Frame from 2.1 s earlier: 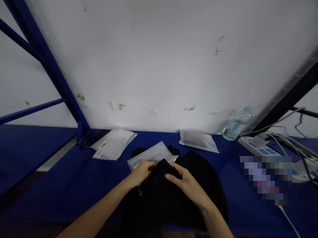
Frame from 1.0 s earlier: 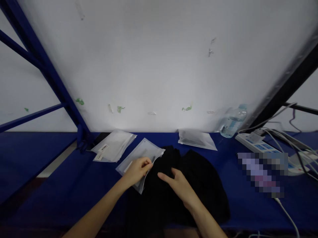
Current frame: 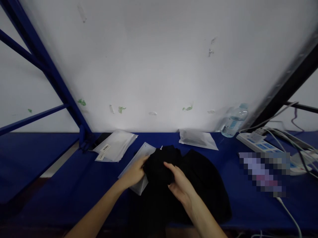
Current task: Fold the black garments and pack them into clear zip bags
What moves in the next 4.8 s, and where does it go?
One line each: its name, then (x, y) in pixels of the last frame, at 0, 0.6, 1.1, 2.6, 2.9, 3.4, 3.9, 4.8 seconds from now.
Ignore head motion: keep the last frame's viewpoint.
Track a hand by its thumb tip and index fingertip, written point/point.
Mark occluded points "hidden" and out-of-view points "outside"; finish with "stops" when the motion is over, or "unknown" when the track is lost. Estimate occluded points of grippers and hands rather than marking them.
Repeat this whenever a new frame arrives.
clear zip bag with barcode label: (138, 164) (136, 164) (141, 159) (151, 159) (148, 164) (156, 164) (160, 176) hidden
black garment: (158, 168) (154, 172) (155, 167) (150, 165) (152, 165) (155, 165) (161, 175) hidden
left hand: (150, 164)/(155, 164) (145, 160)/(146, 167) (151, 165)/(153, 170) (141, 173)/(144, 168) (168, 161)/(169, 158) (131, 174)/(135, 172) (148, 184)/(156, 168) (153, 189)/(154, 168)
right hand: (165, 162)/(164, 164) (156, 181)/(149, 170) (153, 165)/(156, 173) (172, 161)/(169, 162) (175, 162)/(172, 162) (181, 164)/(178, 164) (175, 162)/(174, 165) unknown

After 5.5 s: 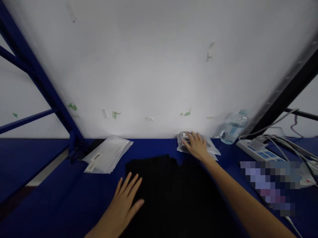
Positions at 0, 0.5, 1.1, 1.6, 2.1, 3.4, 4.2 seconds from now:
black garment: (168, 195) (162, 201) (170, 208) (171, 210) (172, 214) (153, 198) (164, 195)
left hand: (137, 194)/(141, 175) (129, 163)/(130, 164) (132, 190)/(143, 179) unknown
right hand: (182, 141)/(184, 134) (169, 158)/(167, 158) (189, 160)/(188, 159) (212, 202)/(204, 196) (212, 201)/(208, 200) (167, 176)/(169, 179) (184, 171)/(190, 173)

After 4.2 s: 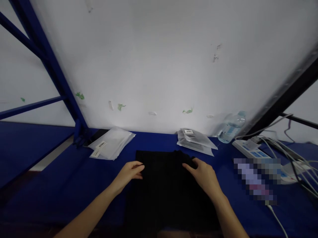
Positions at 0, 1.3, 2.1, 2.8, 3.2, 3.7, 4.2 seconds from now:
black garment: (166, 177) (162, 177) (174, 180) (163, 180) (160, 173) (162, 173) (156, 163)
clear zip bag with barcode label: (112, 143) (113, 142) (145, 156) (154, 164) stops
left hand: (147, 165)/(147, 167) (124, 141)/(122, 139) (146, 163)/(146, 165) (153, 169)/(154, 172) (155, 175)/(160, 176) (156, 174)/(160, 176) (155, 180)/(159, 181)
right hand: (183, 162)/(188, 164) (160, 173)/(160, 173) (175, 186)/(171, 176) (167, 180)/(163, 170) (163, 178)/(156, 174) (169, 170)/(162, 171) (166, 174)/(162, 172)

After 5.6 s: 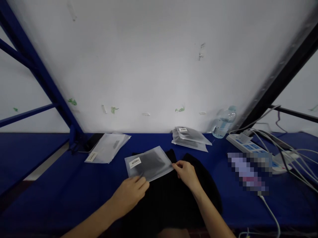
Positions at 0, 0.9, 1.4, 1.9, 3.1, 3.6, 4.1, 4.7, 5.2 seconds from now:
black garment: (151, 164) (148, 162) (198, 134) (203, 134) hidden hidden hidden hidden hidden
clear zip bag with barcode label: (149, 165) (147, 164) (197, 133) (203, 133) stops
black garment: hidden hidden (170, 184) (170, 184) (166, 189) (164, 189) (162, 192) (159, 185) (163, 181)
left hand: (144, 185)/(146, 189) (136, 182)/(140, 165) (138, 185)/(140, 166) (136, 179)/(137, 163) (140, 187)/(147, 172) (130, 202)/(139, 188) (117, 204)/(123, 202) (127, 169)/(126, 176) (131, 166)/(131, 164)
right hand: (173, 163)/(173, 169) (157, 157)/(157, 154) (205, 135)/(205, 135) (196, 138)/(197, 141) (187, 153)/(187, 152) (199, 186)/(192, 182) (204, 204)/(201, 201) (196, 168)/(197, 172) (202, 167)/(205, 169)

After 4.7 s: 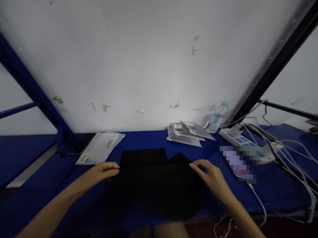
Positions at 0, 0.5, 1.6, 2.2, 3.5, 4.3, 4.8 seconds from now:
black garment: (155, 183) (160, 178) (152, 176) (144, 178) (155, 176) (154, 180) (153, 170)
clear zip bag with barcode label: (99, 148) (99, 148) (99, 148) (99, 148) (121, 148) (145, 161) (147, 161)
left hand: (121, 170)/(120, 177) (126, 166)/(125, 164) (129, 165)/(130, 170) (134, 164)/(134, 172) (120, 162)/(122, 163) (141, 173)/(142, 177) (143, 183)/(149, 184)
right hand: (191, 164)/(192, 167) (197, 162)/(200, 164) (173, 165)/(177, 164) (139, 189)/(143, 169) (153, 175)/(159, 178) (159, 180)/(156, 172) (159, 171)/(157, 168)

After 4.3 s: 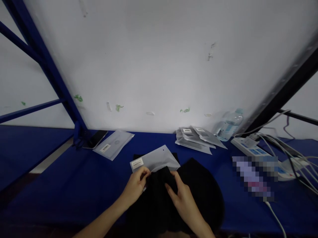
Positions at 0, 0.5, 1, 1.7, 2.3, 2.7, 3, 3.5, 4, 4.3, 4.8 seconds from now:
black garment: (161, 182) (160, 172) (162, 171) (160, 172) (160, 170) (155, 174) (156, 176) (157, 174) (184, 141) (197, 133) hidden
clear zip bag with barcode label: (155, 162) (156, 162) (156, 164) (155, 169) (155, 168) (151, 172) (151, 174) (152, 173) (180, 141) (195, 132) (195, 135)
left hand: (150, 173)/(150, 177) (151, 183)/(156, 184) (154, 178)/(158, 182) (137, 184)/(135, 194) (141, 180)/(137, 189) (129, 183)/(123, 193) (128, 187)/(124, 197) (149, 183)/(157, 168) (147, 187)/(149, 167) (149, 190)/(152, 170) (148, 189)/(151, 170)
right hand: (167, 182)/(165, 174) (167, 173)/(165, 170) (163, 177)/(168, 184) (153, 190)/(152, 191) (149, 190)/(145, 193) (170, 184)/(165, 182) (183, 179)/(179, 176) (164, 165)/(168, 171) (195, 139)/(194, 142) (206, 126)/(208, 126) (190, 132)/(191, 128)

